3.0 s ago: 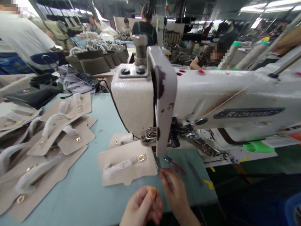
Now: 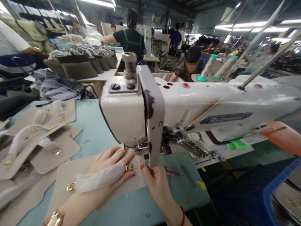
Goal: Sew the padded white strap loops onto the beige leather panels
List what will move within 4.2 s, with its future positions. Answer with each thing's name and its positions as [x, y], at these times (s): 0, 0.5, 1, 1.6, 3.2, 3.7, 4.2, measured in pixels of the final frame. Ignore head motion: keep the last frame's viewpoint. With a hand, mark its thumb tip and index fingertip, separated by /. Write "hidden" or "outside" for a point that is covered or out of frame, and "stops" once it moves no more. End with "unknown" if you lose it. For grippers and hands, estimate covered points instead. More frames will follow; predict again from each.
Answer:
beige leather panel with white strap: [99, 179] [98, 173] [99, 171] [102, 169] [99, 155] [115, 160] [108, 162]
left hand: [133, 169]/[134, 154] [132, 162]/[129, 155] unknown
right hand: [142, 165]/[144, 180] [142, 159]/[141, 170] [140, 168]/[138, 180] [142, 166]/[136, 177] [139, 151]/[136, 165] [139, 150]/[137, 166] [143, 181]/[140, 191]

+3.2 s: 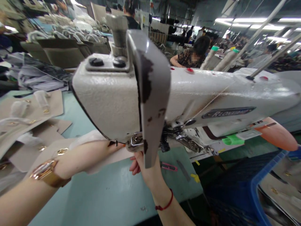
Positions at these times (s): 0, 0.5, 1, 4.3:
beige leather panel with white strap: [89, 151] [108, 156] [100, 158] [129, 200]
right hand: [134, 147]/[130, 160] [133, 146]/[132, 162] [138, 176]/[135, 185] [137, 176]/[139, 189]

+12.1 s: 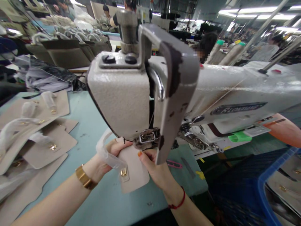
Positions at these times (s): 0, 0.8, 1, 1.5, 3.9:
beige leather panel with white strap: [129, 162] [134, 162] [136, 161] [138, 161] [127, 158]
left hand: [136, 141]/[139, 137] [136, 144]/[134, 138] [137, 146]/[134, 139] [141, 148]/[136, 142] [138, 163]/[137, 161]
right hand: [139, 152]/[139, 164] [147, 153]/[148, 162] [150, 150]/[153, 160] [152, 149]/[153, 155] [141, 162]/[139, 177]

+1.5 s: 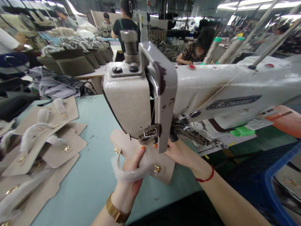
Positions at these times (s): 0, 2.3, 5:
beige leather panel with white strap: [143, 158] [133, 156] [124, 152]
left hand: [146, 146]/[141, 141] [143, 159]/[142, 158] [141, 161]/[141, 154]
right hand: [156, 146]/[157, 152] [147, 158]/[145, 173] [158, 166]/[153, 168]

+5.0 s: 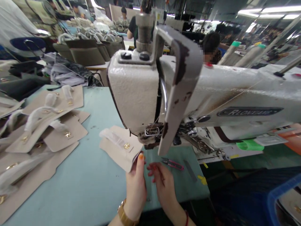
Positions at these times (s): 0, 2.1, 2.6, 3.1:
beige leather panel with white strap: [122, 147] [107, 150] [113, 147] [117, 139]
left hand: [138, 159]/[139, 152] [138, 143]/[139, 143] unknown
right hand: [154, 167]/[148, 169] [146, 152]/[143, 168] [144, 145]/[140, 157] [143, 141]/[137, 151]

